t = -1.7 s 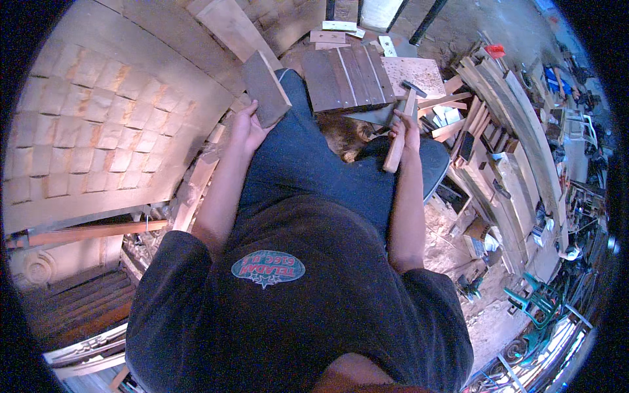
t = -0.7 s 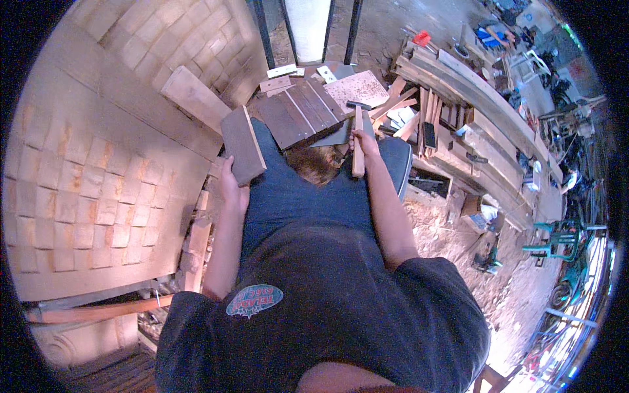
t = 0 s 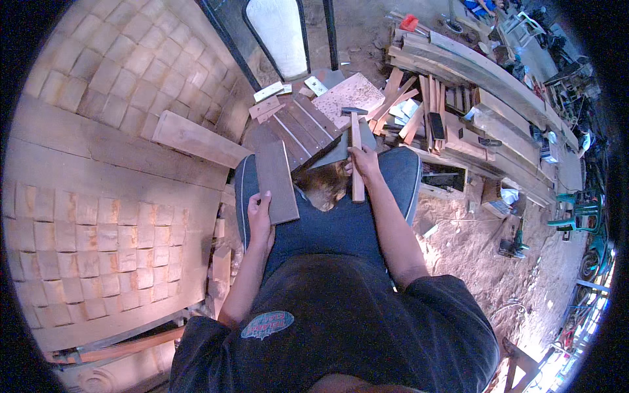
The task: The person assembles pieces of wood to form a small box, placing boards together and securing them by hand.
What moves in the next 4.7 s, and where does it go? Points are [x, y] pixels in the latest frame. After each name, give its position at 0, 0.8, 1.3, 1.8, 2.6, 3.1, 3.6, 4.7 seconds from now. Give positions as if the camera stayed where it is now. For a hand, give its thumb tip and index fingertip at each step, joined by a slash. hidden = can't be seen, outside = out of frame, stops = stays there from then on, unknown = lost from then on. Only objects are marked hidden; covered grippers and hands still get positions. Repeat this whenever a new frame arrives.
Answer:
small dark wooden board: [276, 182] [282, 166] [281, 167] [281, 167] [288, 163] [299, 162] [310, 163] [346, 137]
hammer with wooden handle: [357, 152] [351, 142] [348, 136] [348, 135] [348, 128] [347, 145] stops
left hand: [267, 192]/[267, 194] [281, 172]/[274, 175] [271, 176]/[272, 176] [273, 177]/[273, 176] [279, 174]/[281, 173] [290, 176]/[293, 173] [305, 180]/[302, 176] [269, 156]/[262, 155]
right hand: [349, 147]/[350, 149] [345, 139]/[344, 141] [349, 140]/[350, 129] [349, 145]/[352, 132] [350, 143]/[352, 131] [352, 133]/[359, 123] [319, 164]/[321, 155] [353, 134]/[358, 133]

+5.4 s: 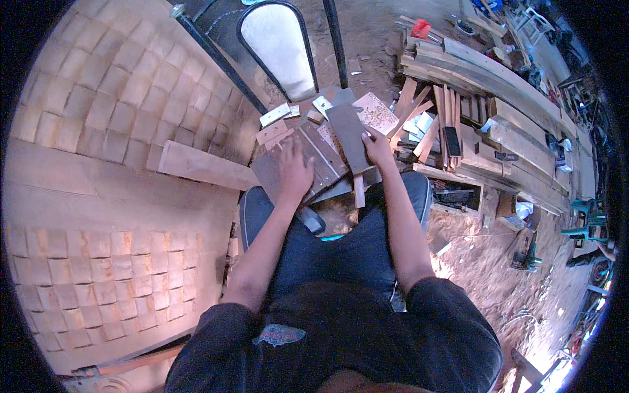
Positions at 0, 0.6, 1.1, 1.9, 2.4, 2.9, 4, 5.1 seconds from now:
small dark wooden board: [351, 138] [340, 142] [340, 140] [341, 140] [341, 140] [341, 140] [340, 140] [335, 142]
left hand: [310, 160]/[294, 141] [334, 155]/[323, 135] [334, 155]/[328, 137] [334, 154]/[329, 138] [335, 155]/[328, 138] [345, 162]/[332, 138] [349, 175]/[334, 140] [347, 174]/[333, 140]
right hand: [362, 135]/[364, 127] [351, 135]/[351, 127] [349, 134]/[350, 125] [348, 135]/[352, 124] [350, 137]/[352, 124] [349, 135]/[352, 125] [351, 135]/[352, 127] [350, 136]/[352, 130]

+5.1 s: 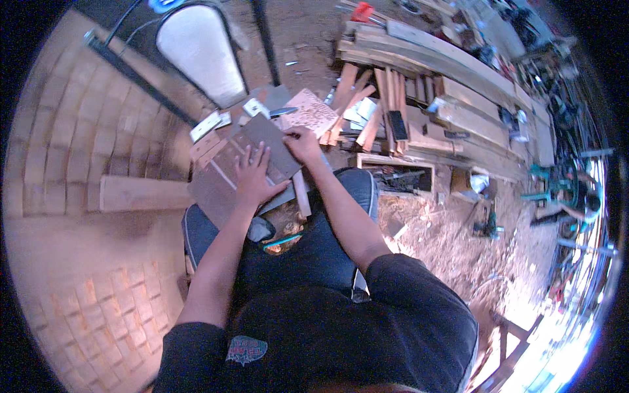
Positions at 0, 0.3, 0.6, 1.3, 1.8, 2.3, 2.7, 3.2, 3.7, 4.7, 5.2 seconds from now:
small dark wooden board: [270, 147] [269, 149] [269, 149] [277, 143] [278, 143] [280, 143] [276, 144] [273, 143] [274, 142] [276, 137] [299, 115]
hammer with wooden handle: [298, 181] [298, 181] [298, 181] [298, 181] [298, 181] [298, 181] [298, 181] [302, 170] [313, 150] [303, 191] [303, 191]
right hand: [286, 139]/[287, 132] [283, 139]/[285, 132] [284, 140]/[286, 132] [289, 141]/[288, 130] [290, 138]/[290, 129] [297, 130]/[305, 135] [303, 152]/[307, 152] [295, 182]/[295, 184] [306, 168]/[309, 166] [301, 151]/[308, 145] [328, 130]/[332, 123]

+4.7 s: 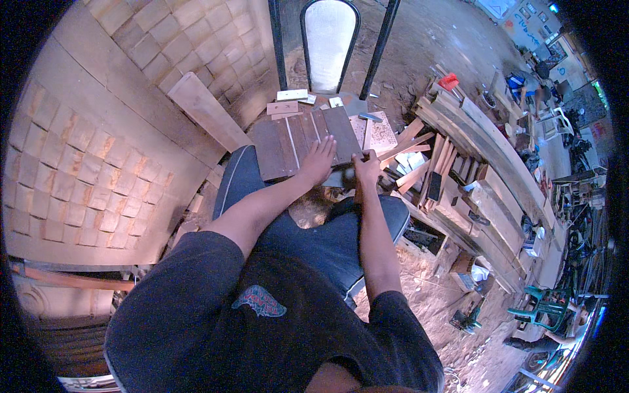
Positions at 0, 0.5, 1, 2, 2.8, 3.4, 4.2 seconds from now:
small dark wooden board: [343, 135] [369, 127] [363, 132] [358, 128] [350, 130] [353, 131] [344, 131]
left hand: [329, 167]/[333, 142] [325, 159]/[331, 145] [325, 157]/[330, 144] [322, 157]/[326, 142] [325, 163]/[328, 143] [252, 135]/[256, 138] [266, 137]/[277, 143]
right hand: [356, 155]/[363, 155] [385, 149]/[390, 147] [381, 151]/[387, 147] [365, 151]/[367, 144] [358, 153]/[363, 144] [361, 154]/[366, 144] [357, 153]/[361, 145]

